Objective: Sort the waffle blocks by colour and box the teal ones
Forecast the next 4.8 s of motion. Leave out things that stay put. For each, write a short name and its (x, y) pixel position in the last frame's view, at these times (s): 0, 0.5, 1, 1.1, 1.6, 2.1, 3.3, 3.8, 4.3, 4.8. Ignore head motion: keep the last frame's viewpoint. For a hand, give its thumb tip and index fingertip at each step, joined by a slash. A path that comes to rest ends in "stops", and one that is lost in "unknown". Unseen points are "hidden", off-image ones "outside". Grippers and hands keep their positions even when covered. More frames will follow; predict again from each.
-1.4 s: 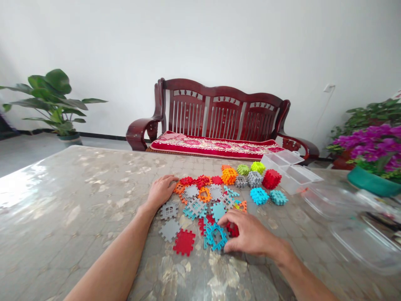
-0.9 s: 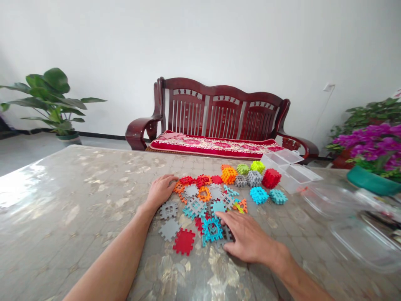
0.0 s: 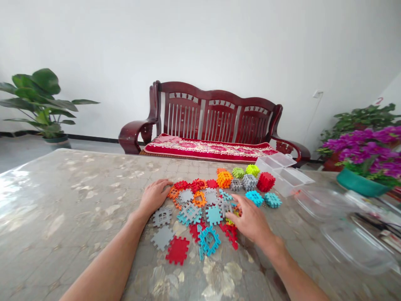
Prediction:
dark grey openwork waffle block: (230, 208) (228, 208) (243, 185) (241, 183) (237, 180) (236, 182) (236, 183) (236, 183) hidden hidden
grey openwork waffle block: (191, 212) (191, 212) (191, 212) (191, 212) (191, 212) (191, 212) (189, 211) (211, 191) (239, 183) (237, 183)
right hand: (230, 213)/(231, 196) (228, 216)/(226, 196) (242, 189)/(245, 176) (240, 187)/(243, 174) (239, 184)/(241, 178) (237, 183)/(237, 178) (191, 219)/(192, 203) (218, 196)/(219, 184) (239, 184)/(244, 178) (237, 181)/(238, 178)

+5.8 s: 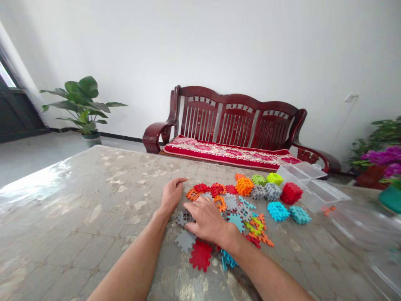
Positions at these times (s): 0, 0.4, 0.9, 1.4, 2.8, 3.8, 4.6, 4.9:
grey four-window waffle block: (185, 218) (229, 196) (234, 203) (234, 201) (274, 188) stops
solid grey waffle block: (206, 196) (206, 196) (206, 196) (206, 196) (206, 196) (204, 197) (232, 202) (233, 203)
right hand: (186, 225)/(186, 213) (228, 200)/(226, 185) (242, 200)/(238, 193) (234, 206)/(236, 194) (274, 188)/(278, 183) (208, 205)/(201, 200) (239, 205)/(236, 196) (236, 210)/(236, 199)

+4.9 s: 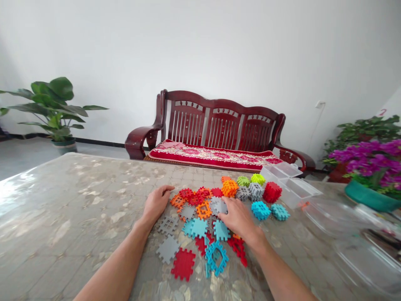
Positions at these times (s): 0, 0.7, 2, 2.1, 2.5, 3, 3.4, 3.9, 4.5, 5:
solid grey waffle block: (217, 206) (257, 186) stops
solid grey waffle block: (216, 208) (216, 208) (219, 199) (219, 198) (216, 204) (216, 207) (215, 206) (214, 203) (215, 202) (225, 189)
right hand: (221, 213)/(221, 202) (256, 185)/(261, 182) (228, 197)/(222, 190) (228, 196)/(220, 188) (217, 210)/(214, 196) (218, 214)/(211, 203) (214, 211)/(212, 202) (214, 205)/(213, 197) (213, 207)/(213, 194) (225, 195)/(227, 181)

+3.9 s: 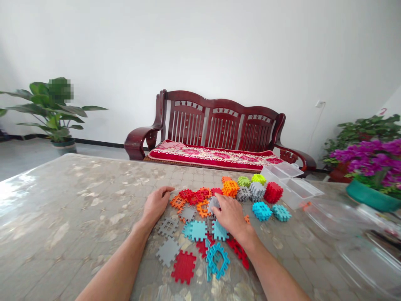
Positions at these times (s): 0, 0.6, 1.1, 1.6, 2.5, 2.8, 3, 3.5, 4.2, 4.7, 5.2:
solid grey waffle block: (214, 204) (215, 203) (226, 189) (257, 187) (258, 187) (258, 187) (258, 187) (258, 187) hidden hidden hidden
grey lattice waffle block: (230, 216) (230, 216) (230, 216) (230, 216) (230, 214) (231, 212) (230, 214) (230, 217) (253, 186) (257, 187) (258, 187)
right hand: (215, 206)/(213, 197) (213, 208)/(213, 195) (226, 195)/(228, 181) (257, 184)/(262, 179) (239, 218)/(227, 201) (235, 220)/(227, 202) (235, 222)/(227, 201) (234, 224)/(227, 204) (252, 191)/(255, 180) (260, 186)/(264, 180) (218, 203)/(218, 197)

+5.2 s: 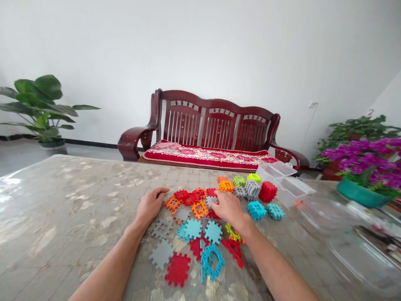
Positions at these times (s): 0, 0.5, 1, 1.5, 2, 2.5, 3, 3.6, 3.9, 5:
solid grey waffle block: (211, 201) (211, 201) (238, 183) (253, 184) stops
lime green waffle block: (232, 231) (232, 231) (232, 231) (232, 231) hidden hidden hidden hidden hidden (231, 221)
right hand: (213, 203)/(214, 197) (216, 206)/(215, 195) (236, 189)/(243, 176) (253, 184)/(257, 174) (221, 217)/(215, 213) (221, 216)/(214, 216) (216, 213)/(211, 215) (219, 212)/(212, 214) (220, 213)/(212, 211) (230, 228)/(230, 219)

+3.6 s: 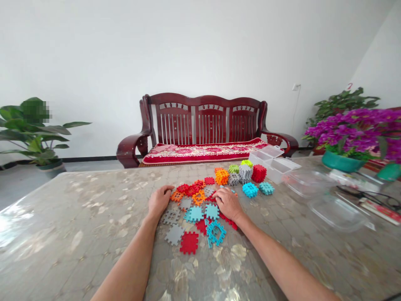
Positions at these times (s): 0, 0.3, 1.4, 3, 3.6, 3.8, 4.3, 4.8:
lime green waffle block: hidden hidden (228, 202) (248, 156) (246, 161) stops
right hand: (218, 197)/(212, 199) (219, 197)/(212, 197) (228, 208)/(228, 201) (247, 159)/(252, 155) unknown

